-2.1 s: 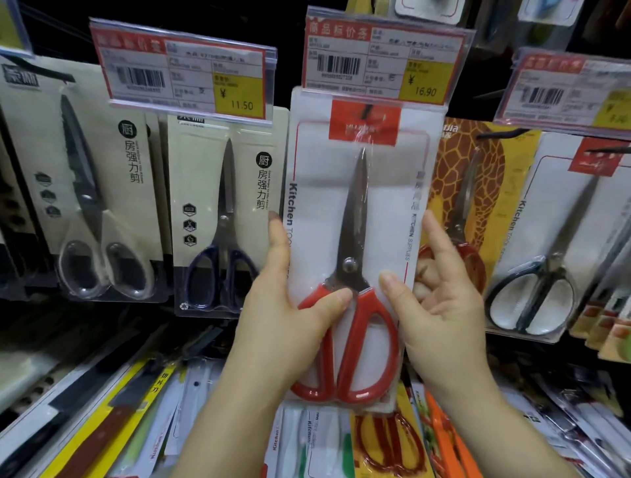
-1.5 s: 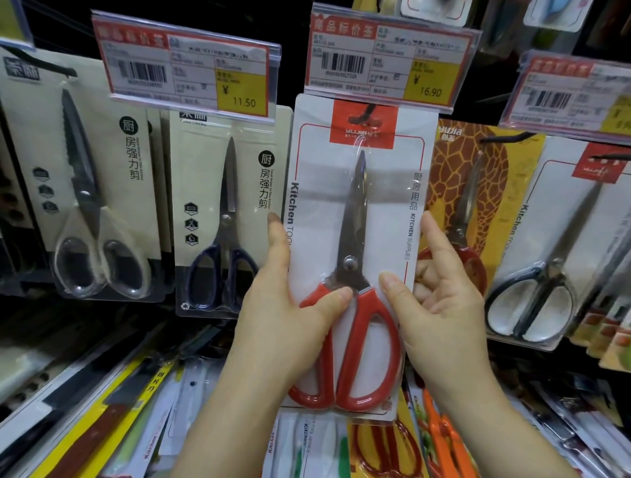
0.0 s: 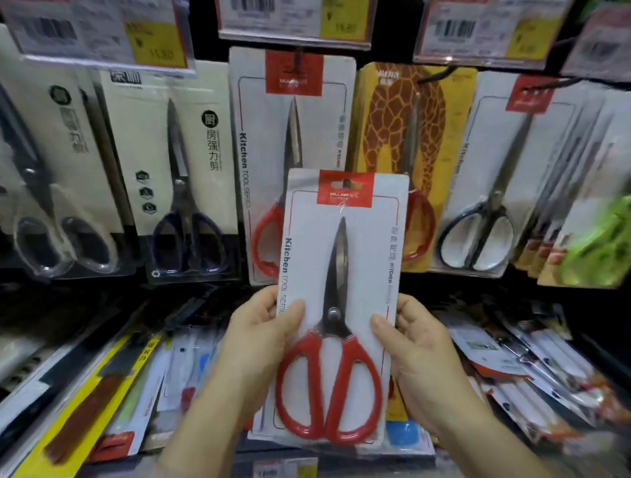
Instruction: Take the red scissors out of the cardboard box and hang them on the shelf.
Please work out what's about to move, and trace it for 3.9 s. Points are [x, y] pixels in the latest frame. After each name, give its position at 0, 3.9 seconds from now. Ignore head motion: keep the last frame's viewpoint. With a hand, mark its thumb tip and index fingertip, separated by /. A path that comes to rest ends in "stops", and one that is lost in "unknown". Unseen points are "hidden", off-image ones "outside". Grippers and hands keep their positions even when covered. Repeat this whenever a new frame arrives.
packaged red-handled scissors: [336, 306] [381, 272]
left hand: [300, 307]/[311, 293] [327, 255]/[334, 273]
right hand: [370, 316]/[364, 298] outside/[385, 419]

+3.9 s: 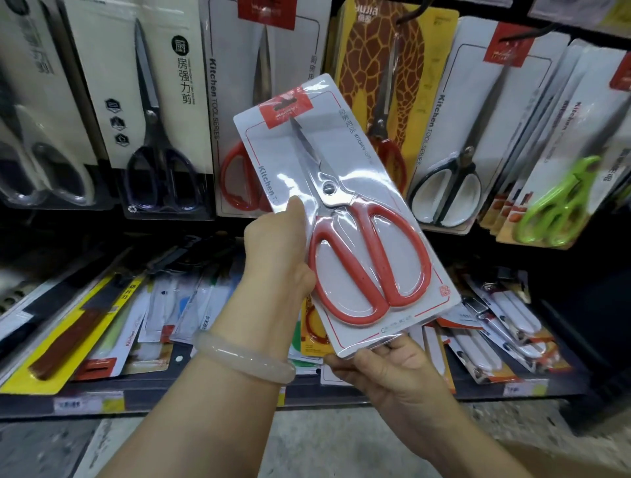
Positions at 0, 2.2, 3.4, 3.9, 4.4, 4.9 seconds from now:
packaged red-handled scissors: [341, 209] [339, 201] [300, 217] [263, 164] [277, 132] [273, 134]
left hand: [297, 197]/[300, 213] [297, 193]/[300, 205] [263, 199]/[278, 204] [209, 144]/[223, 158] [207, 109]/[218, 126] [218, 110]/[224, 127]
right hand: [363, 393]/[334, 336] [391, 345]/[350, 314] [318, 261]/[315, 263] [301, 138]/[293, 171] [318, 119]/[303, 138] [308, 125]/[294, 144]

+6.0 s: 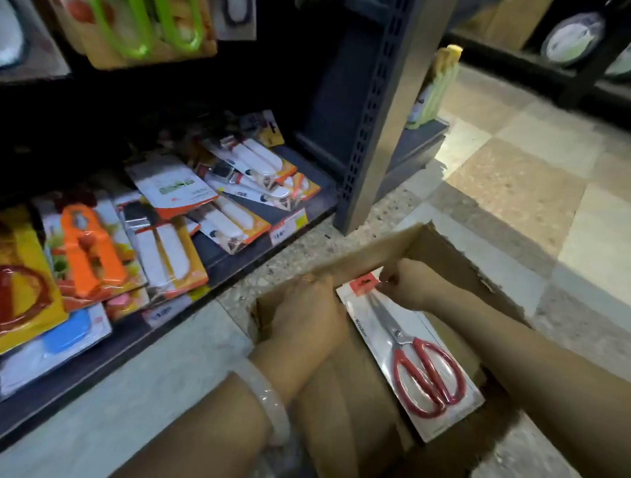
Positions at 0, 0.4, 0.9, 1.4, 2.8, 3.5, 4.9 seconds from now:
packaged red-handled scissors: [406, 347] [403, 348] [407, 321] [368, 269] hidden hidden hidden
packaged red-handled scissors: hidden hidden [440, 388] [440, 388] outside hidden hidden
left hand: [338, 293]/[332, 274] [372, 351]/[362, 345] [416, 352]/[384, 335] [374, 298]/[350, 279] outside unknown
right hand: [376, 281]/[382, 283] [385, 337]/[405, 312] [418, 322]/[409, 304] [412, 262]/[407, 271] outside unknown

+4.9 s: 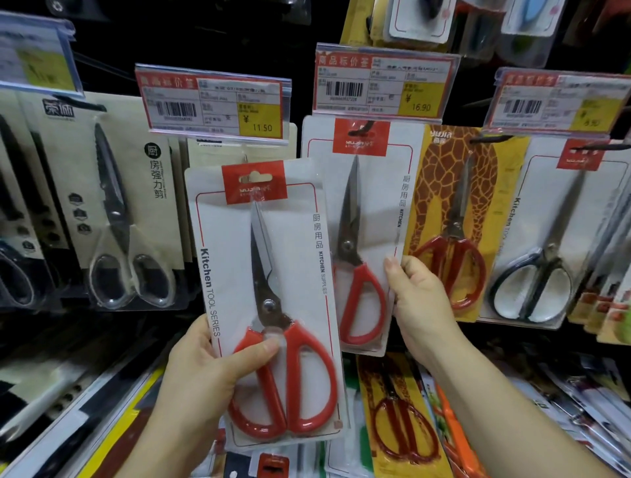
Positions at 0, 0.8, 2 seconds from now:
packaged red-handled scissors: [270, 304] [360, 293] [346, 223]
packaged red-handled scissors: [353, 239] [355, 143] hidden
left hand: [292, 361]/[269, 311] [360, 341]/[317, 285] [335, 251]/[294, 226]
right hand: [385, 255]/[370, 261] [370, 290]/[389, 265] [363, 223]/[384, 218]

